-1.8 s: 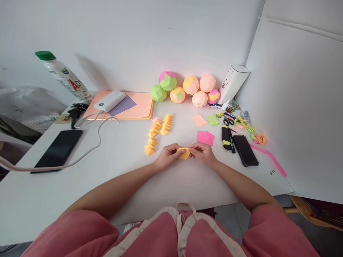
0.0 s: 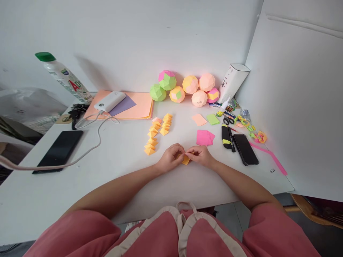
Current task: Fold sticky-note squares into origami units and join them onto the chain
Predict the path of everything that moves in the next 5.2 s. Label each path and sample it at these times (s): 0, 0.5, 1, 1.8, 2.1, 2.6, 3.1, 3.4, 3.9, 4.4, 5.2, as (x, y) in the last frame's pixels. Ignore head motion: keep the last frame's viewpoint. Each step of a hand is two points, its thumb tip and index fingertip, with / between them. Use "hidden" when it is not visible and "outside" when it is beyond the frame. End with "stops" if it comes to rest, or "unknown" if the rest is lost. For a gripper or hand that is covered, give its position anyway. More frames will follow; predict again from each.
orange sticky-note square: (186, 158) (187, 157) (186, 158) (184, 155) (184, 156) (184, 154) (185, 151) (186, 151) (186, 154) (187, 155) (185, 149)
left hand: (184, 155)/(184, 156) (181, 153)/(181, 154) (185, 155)/(183, 157) (182, 151)/(180, 153) (184, 152)/(181, 153) (183, 151)/(181, 153) (181, 146)/(180, 150) (181, 147)/(181, 148) (185, 153)/(186, 145) (185, 153)/(186, 147) (185, 153)/(184, 143)
right hand: (187, 155)/(186, 156) (190, 152)/(191, 154) (189, 155)/(190, 157) (191, 148)/(191, 148) (188, 152)/(189, 153) (190, 149)/(191, 151) (188, 149)/(192, 152) (189, 150)/(190, 151) (189, 155)/(191, 155) (189, 149)/(194, 155) (188, 151)/(190, 152)

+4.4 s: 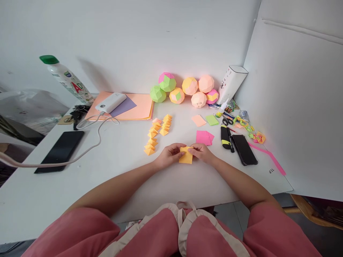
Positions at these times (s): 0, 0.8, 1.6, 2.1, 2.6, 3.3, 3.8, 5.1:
right hand: (188, 149)/(193, 155) (187, 151)/(189, 152) (187, 153)/(191, 152) (188, 152)/(189, 154) (188, 152)/(187, 153) (188, 150)/(188, 151) (189, 151)/(187, 148) (189, 149)/(188, 147)

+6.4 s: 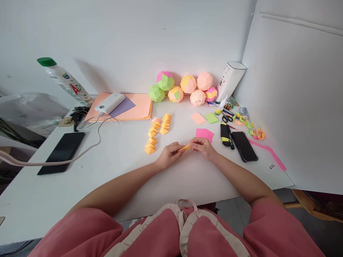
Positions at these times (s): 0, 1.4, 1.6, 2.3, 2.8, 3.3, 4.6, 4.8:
left hand: (184, 150)/(188, 148) (184, 149)/(183, 152) (184, 149)/(183, 153) (180, 148)/(178, 151) (185, 151)/(182, 154) (180, 149)/(177, 150) (184, 150)/(184, 149) (185, 152)/(185, 146)
right hand: (191, 144)/(190, 146) (187, 149)/(186, 149) (187, 149)/(186, 149) (187, 149)/(186, 150) (186, 151)/(186, 152) (192, 144)/(194, 146) (187, 149)/(189, 150) (187, 150)/(189, 151)

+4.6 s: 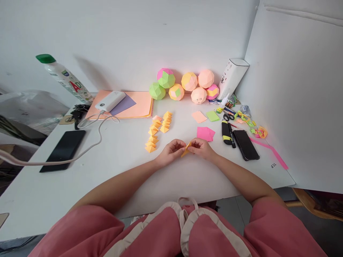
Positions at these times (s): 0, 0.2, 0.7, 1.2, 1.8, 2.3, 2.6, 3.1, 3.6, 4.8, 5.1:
left hand: (185, 148)/(185, 147) (186, 151)/(186, 144) (186, 154)/(190, 151) (185, 152)/(190, 143) (186, 151)/(191, 146) (187, 153)/(191, 148) (186, 153)/(191, 148) (185, 151)/(188, 144) (185, 150)/(188, 144) (185, 147)/(183, 149) (183, 145)/(180, 148)

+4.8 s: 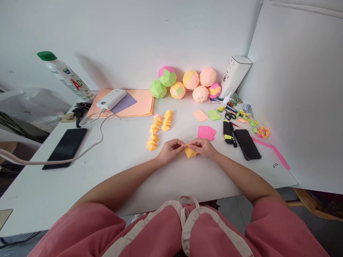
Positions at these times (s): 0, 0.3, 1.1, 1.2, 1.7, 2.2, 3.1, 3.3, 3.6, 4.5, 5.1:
left hand: (186, 146)/(184, 148) (184, 144)/(181, 147) (186, 148)/(185, 149) (185, 148)/(185, 150) (187, 149)/(186, 152) (181, 145)/(180, 147) (185, 147)/(184, 151) (184, 145)/(182, 149) (184, 143)/(183, 146) (183, 143)/(183, 138) (183, 143)/(184, 140)
right hand: (190, 147)/(188, 147) (190, 146)/(188, 147) (188, 149)/(188, 150) (188, 150)/(188, 150) (187, 151)/(189, 150) (189, 148)/(191, 146) (191, 149)/(192, 149) (192, 147)/(194, 147) (192, 143)/(191, 143) (192, 144)/(189, 139) (190, 145)/(188, 141)

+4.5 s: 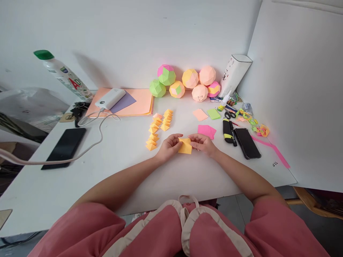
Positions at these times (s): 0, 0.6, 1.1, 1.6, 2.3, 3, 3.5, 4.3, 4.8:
right hand: (191, 143)/(188, 138) (190, 144)/(188, 141) (190, 145)/(189, 142) (189, 146)/(187, 144) stops

